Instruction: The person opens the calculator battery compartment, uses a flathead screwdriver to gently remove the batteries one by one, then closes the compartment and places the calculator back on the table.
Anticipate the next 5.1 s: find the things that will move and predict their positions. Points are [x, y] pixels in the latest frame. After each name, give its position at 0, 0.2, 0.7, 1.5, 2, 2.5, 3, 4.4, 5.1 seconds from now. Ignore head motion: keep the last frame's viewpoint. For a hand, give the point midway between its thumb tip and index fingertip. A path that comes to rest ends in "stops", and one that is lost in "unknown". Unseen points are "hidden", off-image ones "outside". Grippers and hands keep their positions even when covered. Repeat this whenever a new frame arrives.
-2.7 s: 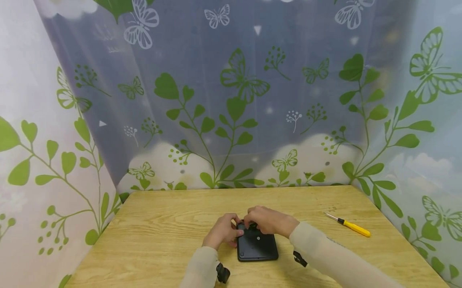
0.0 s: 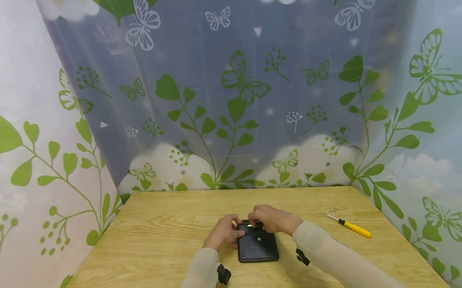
small black battery cover: [258, 224] [259, 223] [263, 221] [267, 220] [269, 220] [271, 220] [273, 219] [277, 217] [278, 216]
right hand: [258, 224] [259, 223] [263, 221] [266, 220] [268, 219] [270, 218] [272, 218] [276, 215] [278, 213]

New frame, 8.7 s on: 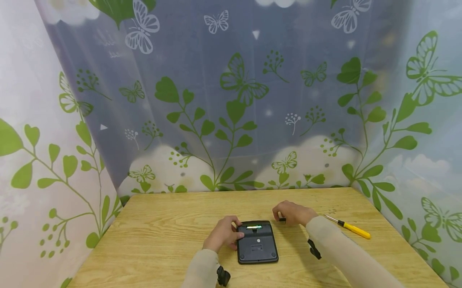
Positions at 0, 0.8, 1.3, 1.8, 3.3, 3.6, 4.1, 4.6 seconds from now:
right hand: [280, 219] [280, 220] [281, 220] [281, 219] [319, 217] [329, 217] [335, 220] [348, 221]

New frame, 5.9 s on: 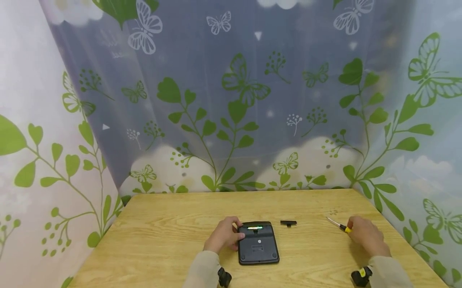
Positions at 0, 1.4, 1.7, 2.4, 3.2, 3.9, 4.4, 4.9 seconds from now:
yellow-handled flathead screwdriver: [349, 230] hidden [331, 232] [321, 233] [310, 237] [304, 236] [300, 234] [299, 230]

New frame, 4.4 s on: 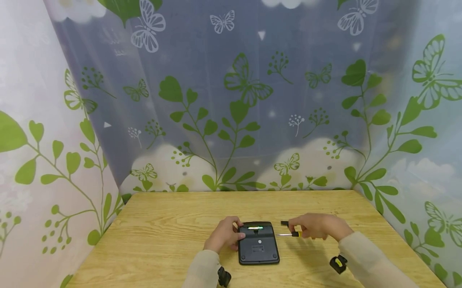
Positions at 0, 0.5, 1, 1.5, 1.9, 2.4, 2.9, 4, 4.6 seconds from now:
yellow-handled flathead screwdriver: [301, 234] [300, 231] [295, 227] [289, 222] [284, 219] [277, 214] [274, 214] [269, 219] [268, 221]
right hand: [293, 230] [294, 228] [291, 226] [287, 218] [282, 213] [274, 209] stops

